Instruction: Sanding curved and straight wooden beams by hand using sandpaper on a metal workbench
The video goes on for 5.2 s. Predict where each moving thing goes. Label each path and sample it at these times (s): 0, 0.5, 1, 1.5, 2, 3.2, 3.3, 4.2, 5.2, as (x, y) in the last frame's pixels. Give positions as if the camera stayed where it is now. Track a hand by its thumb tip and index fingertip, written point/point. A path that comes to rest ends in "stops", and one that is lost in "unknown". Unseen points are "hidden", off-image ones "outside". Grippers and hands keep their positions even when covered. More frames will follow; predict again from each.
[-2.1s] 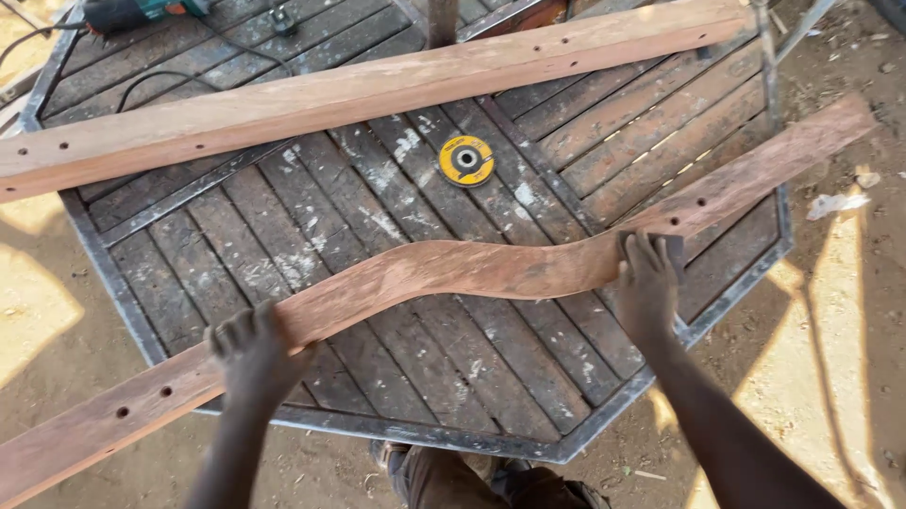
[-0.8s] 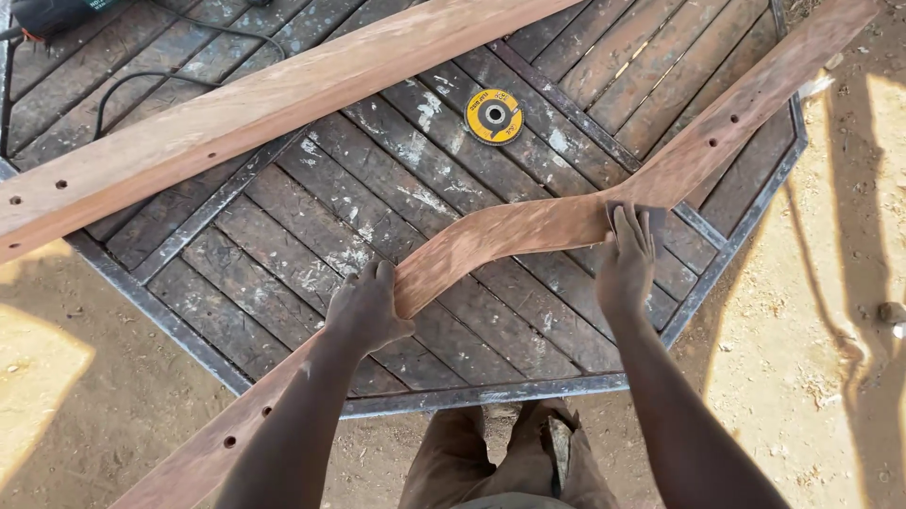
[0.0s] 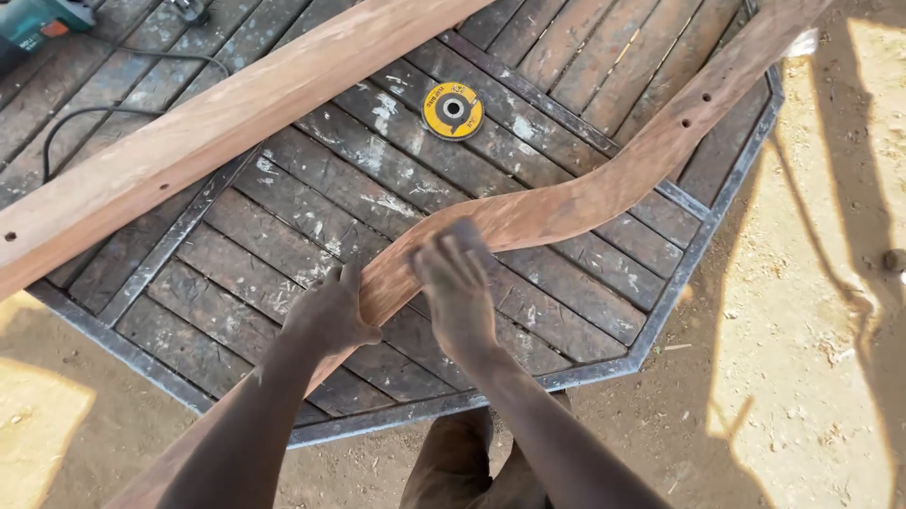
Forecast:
dark sandpaper sheet: (456, 243) (557, 221) (544, 230) (756, 43) (679, 146) (740, 104) (763, 77) (676, 164) (632, 138)
left hand: (386, 344)/(353, 291) (388, 340)/(352, 292) (445, 233)/(416, 226) (552, 164)/(530, 186) (541, 176)/(528, 188) (546, 171)/(532, 187) (544, 173)/(530, 189) (541, 172)/(519, 186) (553, 168)/(531, 187)
right hand: (433, 277)/(425, 251) (528, 244)/(527, 220) (519, 274)/(516, 243) (736, 72)/(726, 56) (673, 168)/(667, 143) (718, 131)/(707, 118) (739, 107)/(735, 91) (685, 192)/(664, 173) (621, 171)/(608, 159)

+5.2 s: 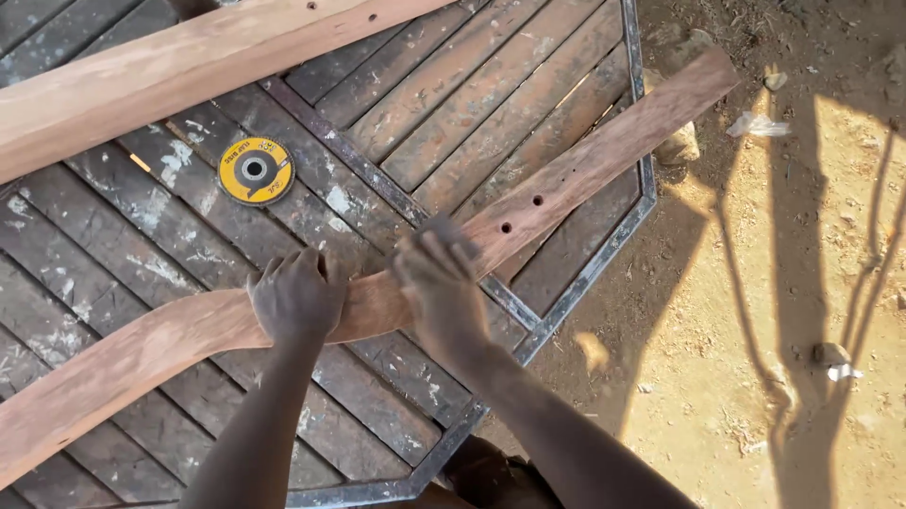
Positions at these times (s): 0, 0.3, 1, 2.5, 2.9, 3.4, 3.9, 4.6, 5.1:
dark sandpaper sheet: (440, 242) (583, 189) (446, 268) (546, 198) (555, 187) (526, 237) (466, 259) (607, 154) (614, 141)
left hand: (339, 265)/(317, 280) (330, 265)/(315, 282) (328, 265)/(319, 280) (326, 265)/(318, 279) (331, 264)/(319, 282) (327, 267)/(319, 282) (332, 270)/(318, 281) (517, 254)/(503, 195) (519, 253)/(499, 191)
right hand: (420, 278)/(410, 262) (540, 215)/(535, 191) (436, 298)/(426, 279) (520, 233)/(514, 216) (529, 229)/(521, 213) (520, 270)/(513, 260) (458, 300)/(443, 287) (585, 176)/(581, 166) (606, 163)/(599, 147)

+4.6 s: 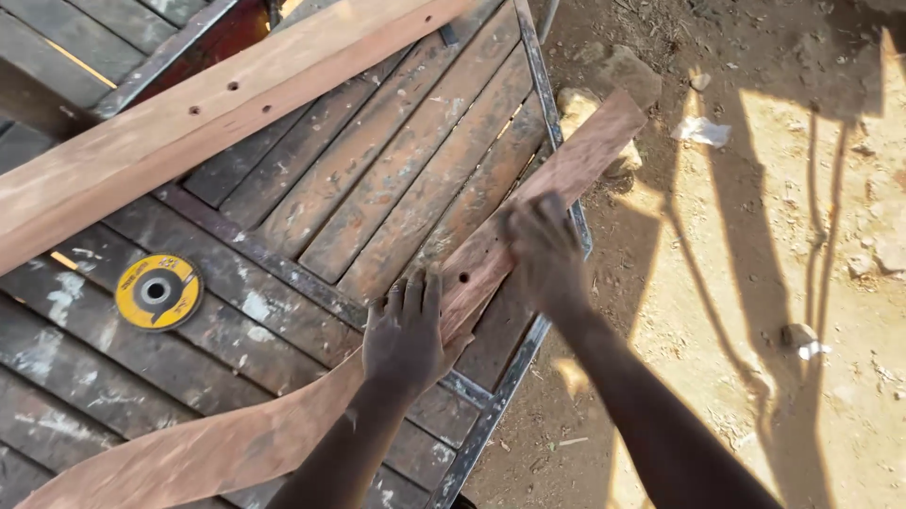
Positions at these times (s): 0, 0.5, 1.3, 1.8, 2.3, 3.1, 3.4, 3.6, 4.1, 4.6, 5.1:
dark sandpaper sheet: (535, 215) (538, 205) (635, 93) (624, 103) (595, 128) (604, 85) (620, 83) (549, 186) (531, 215) (501, 229) (496, 234)
right hand: (516, 240)/(512, 228) (534, 227)/(525, 212) (614, 121)/(607, 111) (604, 107)/(595, 112) (575, 135)/(574, 135) (591, 110)/(581, 108) (612, 96)/(605, 105) (540, 206)/(527, 211) (542, 232)/(526, 241) (494, 258)/(482, 235) (500, 268)/(481, 258)

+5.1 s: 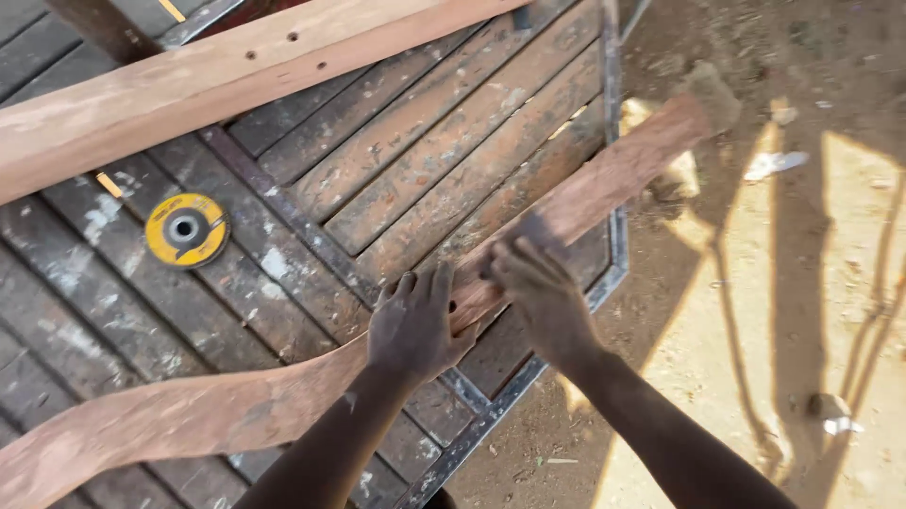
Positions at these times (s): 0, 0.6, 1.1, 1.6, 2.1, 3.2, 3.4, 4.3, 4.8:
dark sandpaper sheet: (524, 243) (585, 193) (512, 246) (574, 211) (633, 181) (533, 223) (560, 209) (490, 288) (547, 223)
right hand: (520, 279)/(503, 265) (498, 292)/(475, 269) (493, 278)/(488, 255) (540, 236)/(542, 216) (614, 184)/(613, 179) (529, 250)/(508, 239) (516, 262)/(496, 264) (484, 317)/(470, 305) (537, 260)/(532, 229)

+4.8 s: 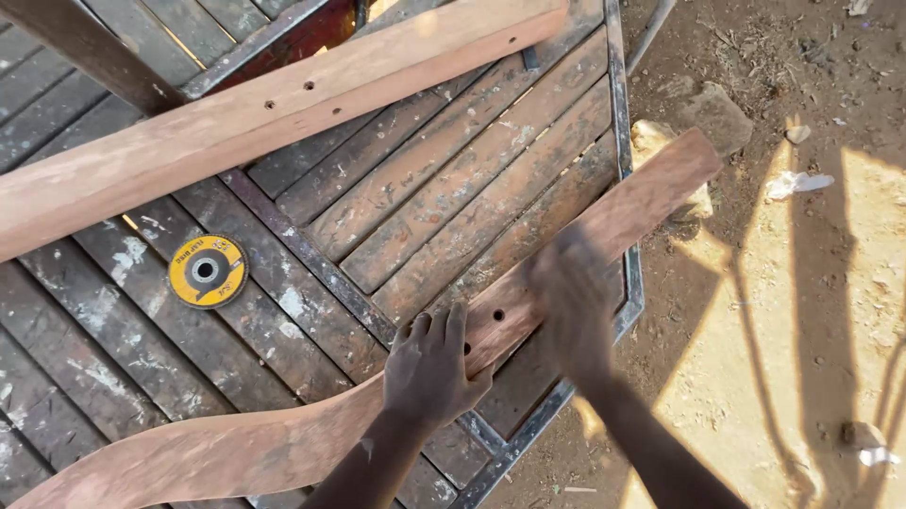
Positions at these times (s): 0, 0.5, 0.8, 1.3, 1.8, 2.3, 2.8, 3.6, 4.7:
dark sandpaper sheet: (563, 257) (667, 205) (530, 309) (454, 355) (343, 438) (436, 363) (520, 335) (314, 423) (315, 422)
left hand: (489, 369)/(459, 301) (487, 368)/(460, 304) (485, 367)/(455, 305) (427, 414)/(411, 353) (267, 444)/(237, 418) (266, 435)/(241, 417) (265, 437)/(240, 418) (263, 437)/(239, 420) (256, 436)/(238, 421)
right hand: (554, 294)/(549, 263) (652, 226)/(641, 237) (516, 359)/(507, 340) (450, 399)/(436, 373) (343, 470)/(333, 459) (407, 404)/(401, 383) (497, 360)/(491, 342) (309, 466)/(297, 436) (315, 460)/(309, 430)

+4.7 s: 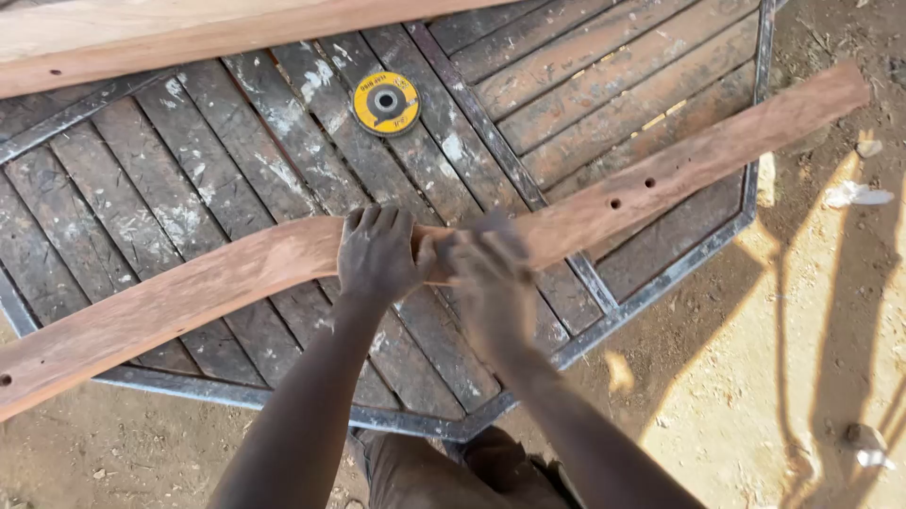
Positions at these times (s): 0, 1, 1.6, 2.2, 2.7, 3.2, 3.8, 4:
dark sandpaper sheet: (481, 240) (319, 261) (510, 316) (405, 310) (245, 322) (362, 245) (439, 224) (346, 225)
left hand: (426, 244)/(409, 231) (243, 316)/(210, 260) (223, 326)/(184, 279) (178, 345)/(153, 280) (226, 342)/(238, 321) (257, 282)/(272, 287) (154, 266)/(154, 282) (150, 270)/(152, 285)
right hand: (478, 271)/(472, 248) (303, 302)/(297, 276) (513, 315)/(520, 318) (403, 298)/(411, 300) (219, 279)/(239, 277) (314, 262)/(386, 204) (414, 254)/(434, 206) (330, 255)/(340, 206)

